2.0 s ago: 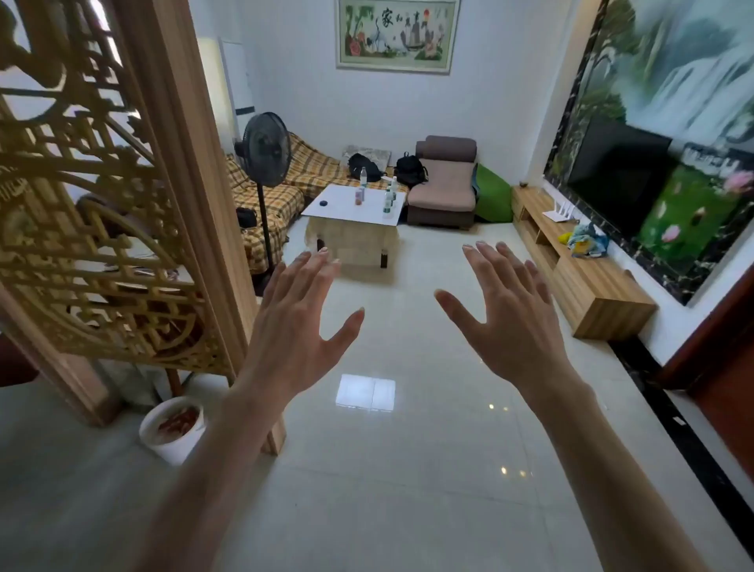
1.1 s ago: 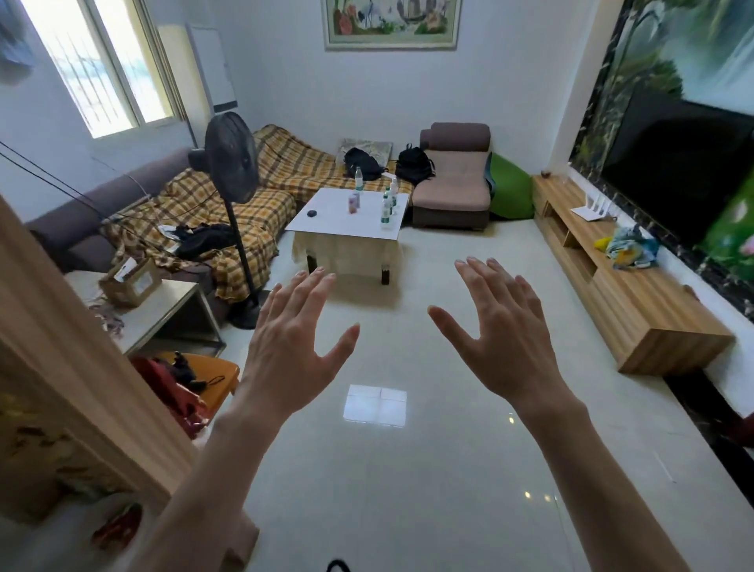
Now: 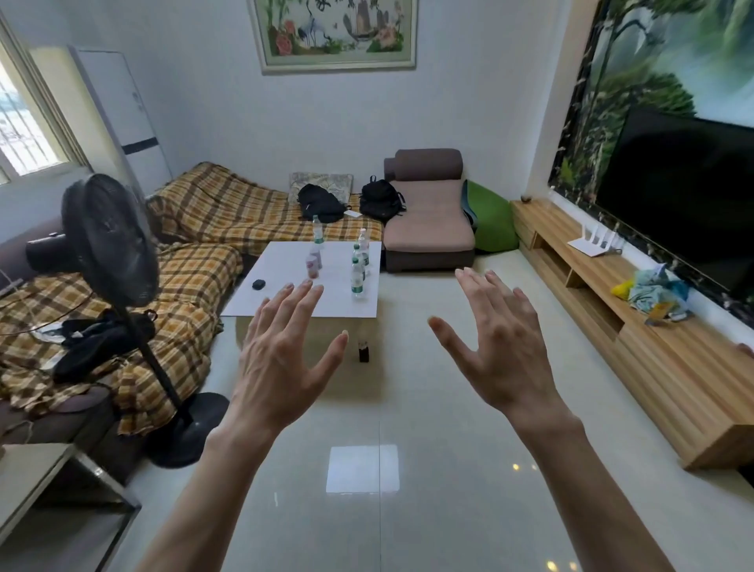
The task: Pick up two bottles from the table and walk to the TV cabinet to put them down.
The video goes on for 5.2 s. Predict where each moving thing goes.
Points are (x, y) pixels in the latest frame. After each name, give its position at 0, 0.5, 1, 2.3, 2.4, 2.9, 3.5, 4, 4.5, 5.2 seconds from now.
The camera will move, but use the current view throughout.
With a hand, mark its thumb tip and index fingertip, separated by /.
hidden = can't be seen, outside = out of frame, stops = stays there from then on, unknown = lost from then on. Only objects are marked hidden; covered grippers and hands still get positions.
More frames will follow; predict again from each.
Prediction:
left hand: (343, 335)/(317, 285) (389, 225)/(371, 199) (392, 192)/(380, 173) (419, 146)/(410, 137) (416, 146)/(406, 137) (391, 148)/(381, 141) (360, 155)/(349, 152) (351, 183)/(340, 183) (364, 221)/(355, 223) (364, 240)/(359, 241)
right hand: (437, 317)/(461, 272) (448, 209)/(465, 188) (432, 176)/(444, 161) (446, 128)/(453, 118) (442, 129)/(447, 119) (411, 129)/(412, 121) (374, 134)/(371, 127) (354, 165)/(345, 161) (363, 208)/(351, 208) (364, 229)/(361, 230)

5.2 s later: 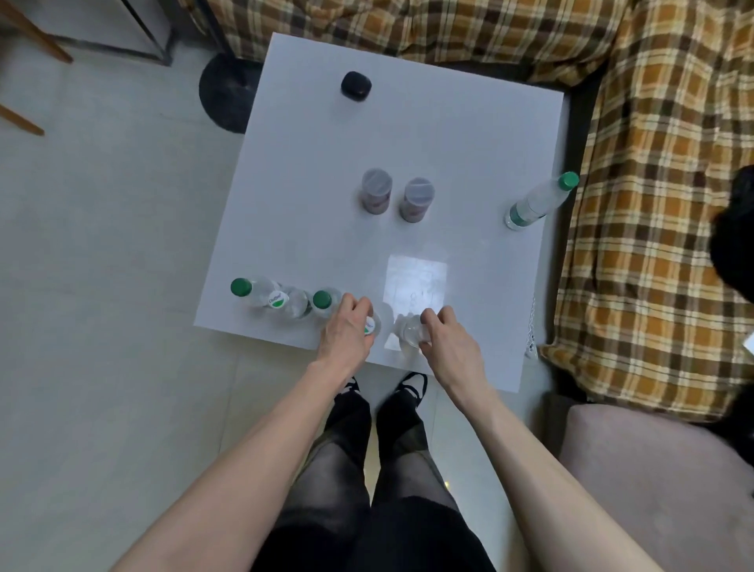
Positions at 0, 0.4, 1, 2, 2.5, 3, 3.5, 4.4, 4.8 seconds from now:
clear bottle with white cap and red label: (412, 331) (422, 333) (364, 342) outside outside outside outside outside outside
clear bottle with white-and-green cap: (371, 323) (375, 336) (292, 372) outside outside outside outside outside outside
left hand: (368, 332)/(366, 317) (377, 347)/(372, 333) (263, 436)/(244, 427) outside outside unknown
right hand: (431, 344)/(431, 332) (425, 343)/(440, 334) (346, 381)/(367, 360) outside outside unknown

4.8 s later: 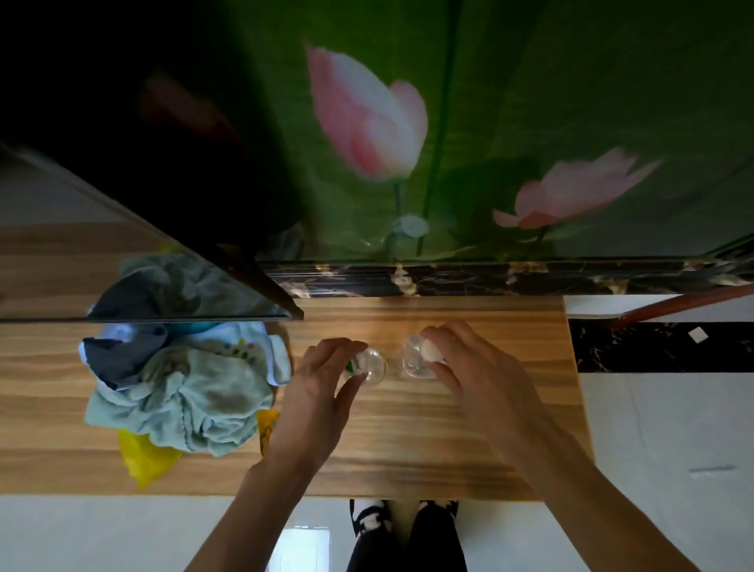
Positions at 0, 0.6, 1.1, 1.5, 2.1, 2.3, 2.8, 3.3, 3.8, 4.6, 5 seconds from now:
clear bottle with white cap and red label: (421, 355) (396, 351) (398, 352) stops
clear bottle with white-and-green cap: (365, 366) (364, 350) (363, 350) (360, 369) stops
left hand: (358, 379)/(365, 349) (363, 358)/(359, 332) (365, 363)/(358, 331) (325, 399)/(284, 335) unknown
right hand: (429, 365)/(420, 336) (397, 356)/(391, 331) (391, 362)/(395, 314) (413, 370)/(435, 269) unknown

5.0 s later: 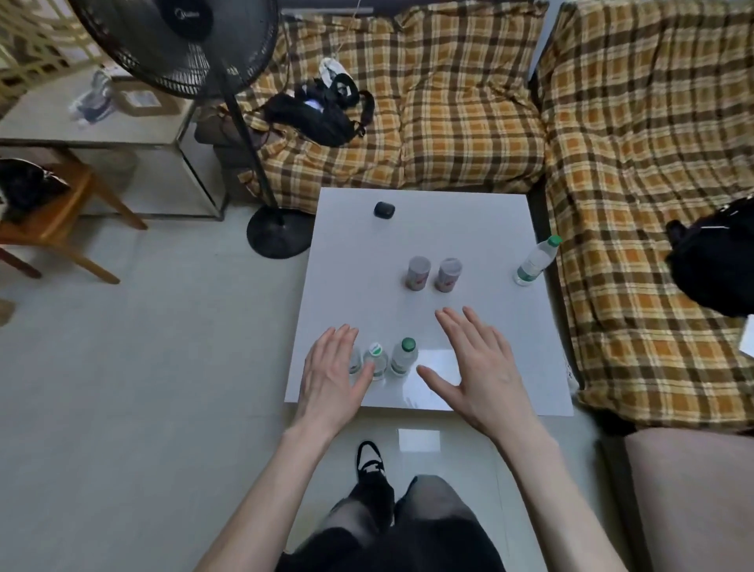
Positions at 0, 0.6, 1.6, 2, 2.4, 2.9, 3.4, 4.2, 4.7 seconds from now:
clear water bottle with green cap: (403, 356) (403, 356) (416, 339) (365, 299) (191, 411) outside outside hidden hidden
clear bottle with white-and-green cap: (375, 359) (375, 359) (382, 329) (293, 342) (133, 501) outside hidden hidden hidden
left hand: (369, 361)/(351, 329) (381, 351)/(380, 329) (382, 319)/(376, 310) (298, 334)/(283, 325) (100, 516)/(57, 539) outside unknown
right hand: (423, 364)/(442, 311) (412, 346)/(409, 310) (417, 325)/(422, 321) (351, 280)/(364, 271) (97, 451)/(137, 403) outside unknown

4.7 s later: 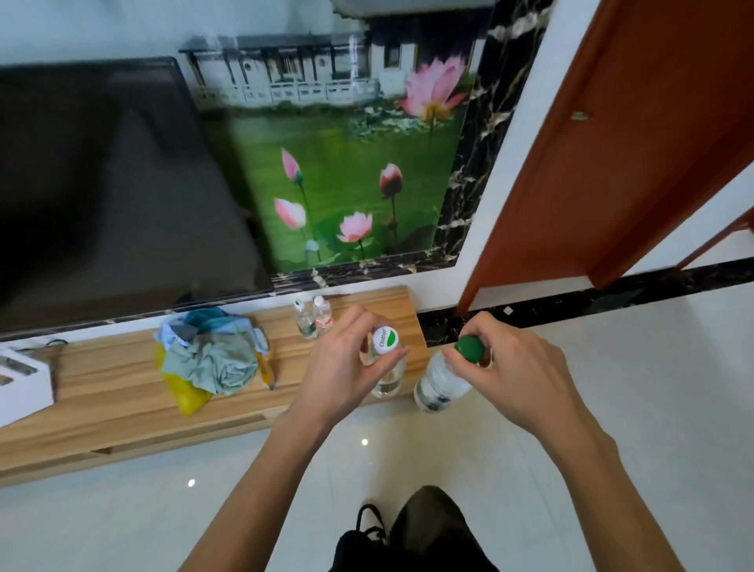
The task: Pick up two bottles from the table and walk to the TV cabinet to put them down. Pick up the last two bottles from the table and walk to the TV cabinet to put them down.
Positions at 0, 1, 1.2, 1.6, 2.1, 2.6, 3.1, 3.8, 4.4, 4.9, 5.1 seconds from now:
clear water bottle with green cap: (447, 375) (377, 256) (368, 269) (361, 284) (352, 293) (353, 298) (352, 286) hidden hidden hidden hidden
clear bottle with white-and-green cap: (388, 360) (350, 268) (349, 277) (343, 294) (339, 301) (340, 303) (338, 296) (338, 296) hidden hidden hidden
left hand: (407, 349)/(390, 335) (351, 273)/(347, 261) (350, 284)/(345, 271) (345, 296)/(341, 288) (340, 303)/(337, 295) (340, 306)/(336, 294) (342, 295)/(333, 283) (268, 255)/(228, 233) outside unknown
right hand: (447, 351)/(470, 348) (371, 258)/(380, 251) (364, 270)/(370, 264) (356, 286)/(362, 280) (348, 293)/(352, 288) (350, 299)/(354, 294) (353, 284)/(358, 271) (293, 224)/(282, 170) outside unknown

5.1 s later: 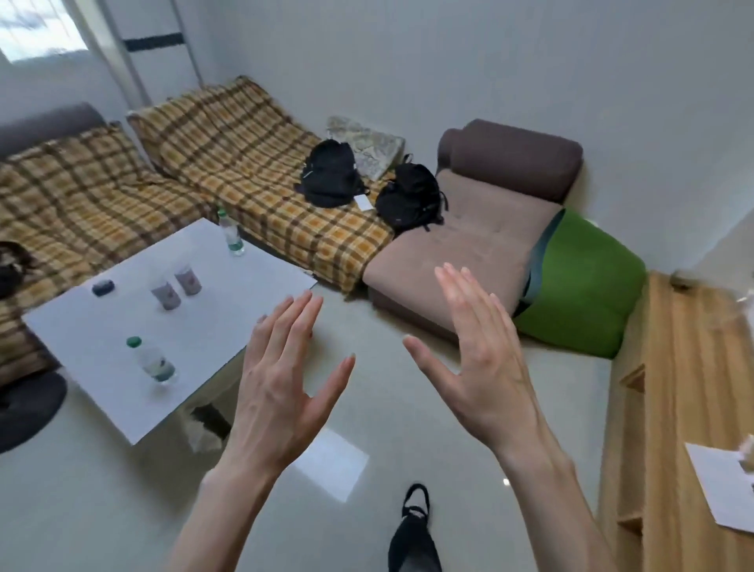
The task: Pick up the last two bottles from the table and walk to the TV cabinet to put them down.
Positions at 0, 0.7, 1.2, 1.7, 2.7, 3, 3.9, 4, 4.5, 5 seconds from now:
clear water bottle with green cap: (151, 360) (151, 360) (151, 360) (153, 358) (157, 355) (167, 320) (194, 249) (196, 251) (193, 260) (148, 280)
clear bottle with green cap and green label: (231, 232) (231, 232) (231, 232) (231, 232) (231, 232) (231, 232) (231, 232) (231, 232) (228, 234) (174, 259)
left hand: (348, 356)/(316, 297) (279, 206)/(247, 181) (203, 206)/(173, 195) (126, 234)/(98, 227) (141, 336)/(139, 336) (153, 298)/(149, 300) (185, 229)/(178, 228) (188, 231)/(181, 229) (185, 237)/(178, 236) (138, 254)/(130, 255)
right hand: (413, 334)/(445, 269) (315, 177)/(320, 139) (228, 169)/(227, 137) (140, 198)/(139, 171) (155, 267)/(147, 255) (165, 252)/(160, 239) (212, 213)/(209, 203) (214, 218)/(210, 209) (222, 218)/(219, 215) (164, 240)/(159, 235)

